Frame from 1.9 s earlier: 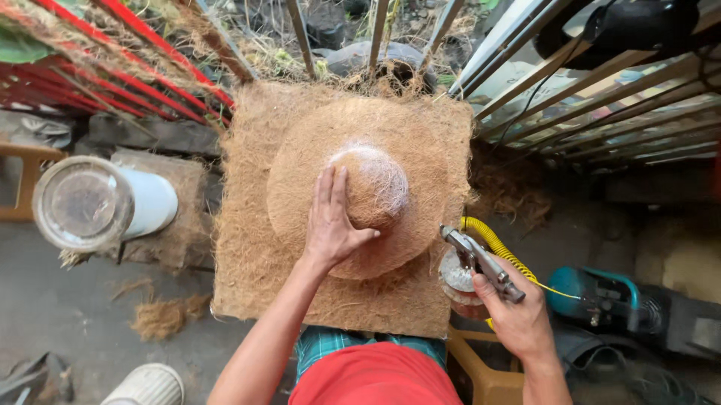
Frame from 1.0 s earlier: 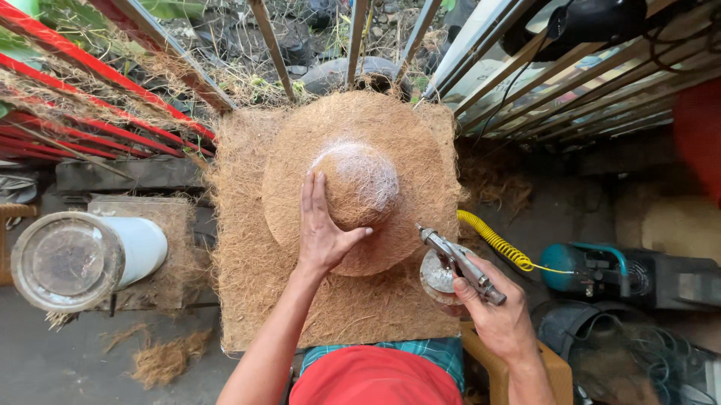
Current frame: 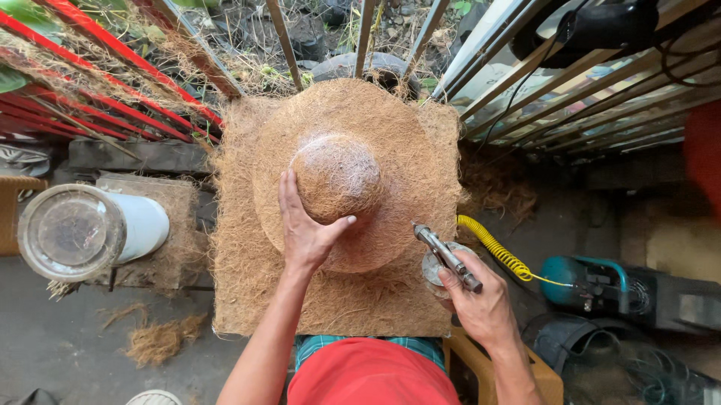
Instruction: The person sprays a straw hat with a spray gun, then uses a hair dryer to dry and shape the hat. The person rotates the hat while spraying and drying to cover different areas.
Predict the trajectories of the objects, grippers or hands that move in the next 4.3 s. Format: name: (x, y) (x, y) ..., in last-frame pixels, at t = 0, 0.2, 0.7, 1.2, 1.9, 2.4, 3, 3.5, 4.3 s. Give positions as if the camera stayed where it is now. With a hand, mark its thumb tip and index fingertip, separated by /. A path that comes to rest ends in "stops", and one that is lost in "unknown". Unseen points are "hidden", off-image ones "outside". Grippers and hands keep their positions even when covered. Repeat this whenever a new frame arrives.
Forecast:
brown straw hat: (345, 175) (347, 178) (345, 181) (352, 183) (358, 180) (360, 180) (363, 183) (371, 187) (386, 173)
metal spray gun with yellow hose: (447, 262) (455, 253) (463, 252) (451, 267) (480, 234) (481, 228) (484, 223) (541, 170) outside
left hand: (353, 219)/(288, 172) (356, 224)/(292, 175) (360, 218)/(287, 182) (363, 211)/(291, 185) (372, 244)/(314, 197) (374, 244)/(322, 197) (380, 251)/(349, 205) (375, 240)/(329, 181) (396, 227)/(353, 167)
right hand: (441, 273)/(448, 254) (454, 261)/(456, 241) (461, 264)/(459, 246) (448, 281)/(447, 262) (472, 246)/(479, 228) (475, 236)/(480, 219) (480, 234)/(484, 214) (601, 177)/(587, 131) outside

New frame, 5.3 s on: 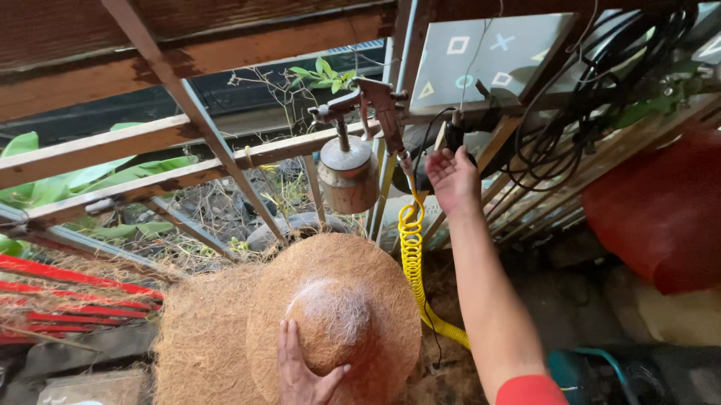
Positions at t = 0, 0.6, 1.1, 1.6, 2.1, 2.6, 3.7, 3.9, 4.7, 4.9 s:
brown straw hat: (332, 323) (335, 331) (333, 338) (298, 337) outside outside outside outside outside outside
black hair dryer: (448, 144) (463, 156) (542, 146) (485, 371) outside outside outside outside outside outside
left hand: (348, 367)/(289, 323) (352, 377)/(295, 334) (348, 386)/(289, 342) outside/(239, 376) outside outside outside outside outside outside
right hand: (463, 146)/(447, 152) (478, 135)/(460, 135) (533, 128)/(522, 126) outside/(469, 397) outside outside outside outside outside outside

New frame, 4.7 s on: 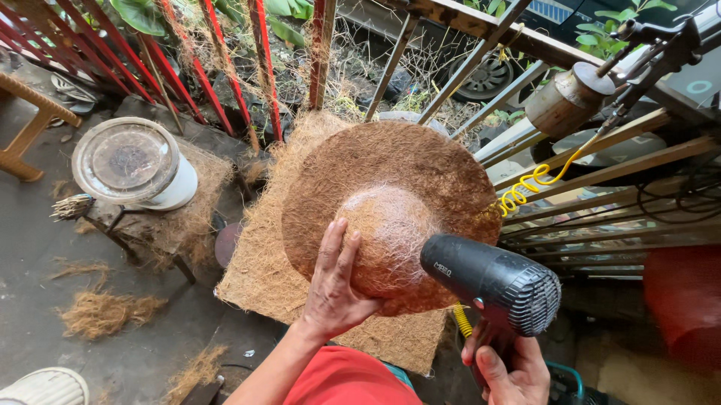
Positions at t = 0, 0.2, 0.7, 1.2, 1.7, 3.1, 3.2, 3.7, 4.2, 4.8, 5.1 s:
black hair dryer: (492, 290) (485, 293) (479, 292) (473, 292) (487, 289) (496, 272) (495, 273) (481, 277) (472, 280) (499, 268) (497, 270)
left hand: (396, 299)/(356, 238) (389, 300)/(347, 232) (384, 298)/(335, 225) stops
right hand: (480, 346)/(488, 310) (474, 352)/(483, 315) (468, 352)/(477, 311) (465, 353)/(472, 316) (477, 344)/(484, 314) (492, 323)/(486, 310) (491, 326)/(484, 307) (479, 333)/(472, 307) (471, 339)/(466, 313) (494, 320)/(489, 306) (492, 325)/(486, 307)

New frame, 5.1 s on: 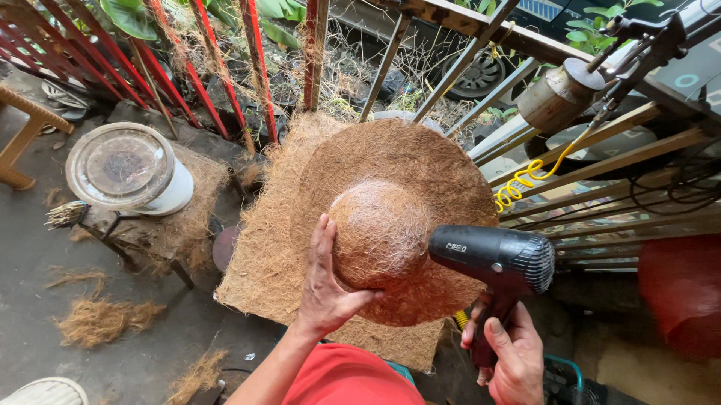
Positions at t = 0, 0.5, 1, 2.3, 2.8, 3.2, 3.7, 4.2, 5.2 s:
brown straw hat: (391, 226) (381, 223) (378, 227) (394, 240) (396, 246) (392, 242) (390, 241) (388, 240) (389, 246)
black hair dryer: (495, 264) (480, 271) (483, 272) (492, 260) (476, 263) (479, 256) (482, 252) (486, 249) (492, 256)
left hand: (381, 296)/(331, 225) (391, 296)/(370, 248) (386, 298)/(380, 258) (362, 297)/(407, 291) (368, 300)/(413, 296) (362, 297)/(408, 292) (353, 296)/(407, 290) (360, 294)/(407, 291) (360, 300)/(407, 298)
right hand: (492, 319)/(485, 302) (478, 330)/(473, 305) (480, 333)/(477, 306) (492, 318)/(489, 298) (483, 322)/(483, 304) (488, 315)/(486, 304) (491, 313)/(488, 297) (492, 311)/(491, 297) (498, 317)/(495, 306)

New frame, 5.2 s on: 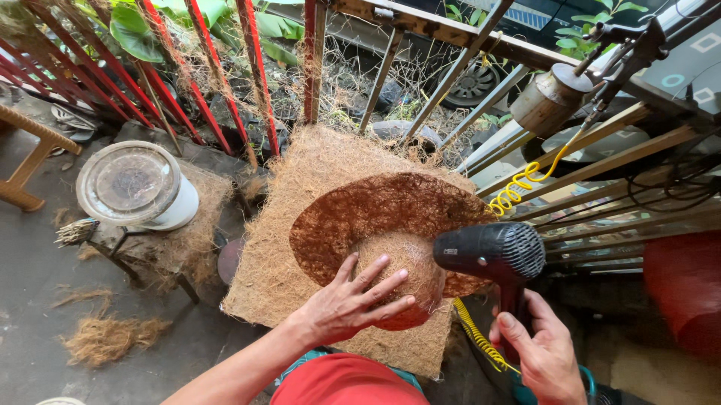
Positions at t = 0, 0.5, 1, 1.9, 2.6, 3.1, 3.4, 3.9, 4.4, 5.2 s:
brown straw hat: (392, 250) (395, 251) (395, 251) (393, 246) (390, 241) (391, 245) (387, 241) (377, 237) (391, 247) (398, 252)
black hair dryer: (493, 256) (485, 264) (476, 260) (478, 254) (486, 251) (478, 249) (488, 250) (490, 267) (479, 273) (453, 285)
left hand: (366, 304)/(411, 300) (366, 306)/(413, 300) (366, 305)/(413, 300) (360, 301)/(411, 294) (357, 297)/(409, 290) (361, 301)/(409, 294) (360, 301)/(402, 285) (378, 304)/(369, 250) (383, 307)/(346, 237) (378, 295)/(329, 238)
right hand: (502, 316)/(499, 305) (497, 326)/(495, 308) (489, 321)/(486, 305) (489, 314)/(487, 295) (496, 312)/(493, 294) (490, 312)/(488, 294) (497, 309)/(492, 293) (504, 330)/(496, 315) (492, 334)/(490, 323) (467, 345)/(470, 336)

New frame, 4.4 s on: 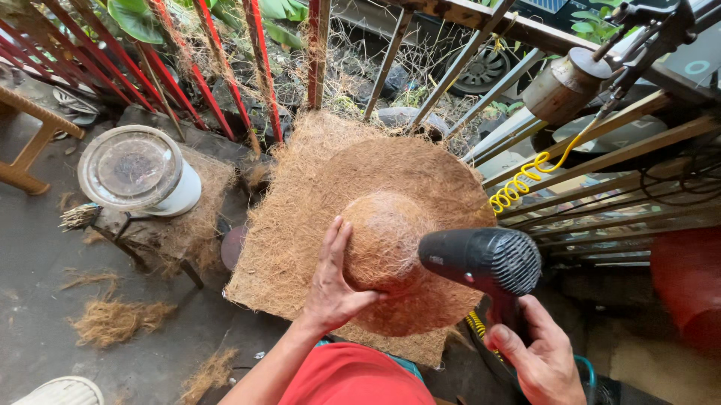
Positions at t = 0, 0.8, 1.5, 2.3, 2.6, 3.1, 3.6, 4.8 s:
brown straw hat: (394, 237) (402, 242) (393, 240) (405, 250) (406, 253) (397, 235) (386, 220) (383, 224)
black hair dryer: (484, 266) (457, 277) (483, 268) (489, 268) (493, 270) (486, 268) (481, 271) (463, 260)
left hand: (385, 298)/(349, 227) (381, 286)/(332, 227) (363, 271)/(316, 233) (359, 273)/(337, 250) (362, 272)/(338, 238) (362, 274)/(326, 236) (366, 277)/(316, 235) (378, 288)/(328, 233)
right hand: (496, 328)/(494, 317) (470, 338)/(473, 329) (485, 328)/(483, 310) (486, 328)/(491, 304) (492, 328)/(496, 303) (486, 326)/(491, 300) (483, 327)/(490, 304) (469, 316)/(468, 303)

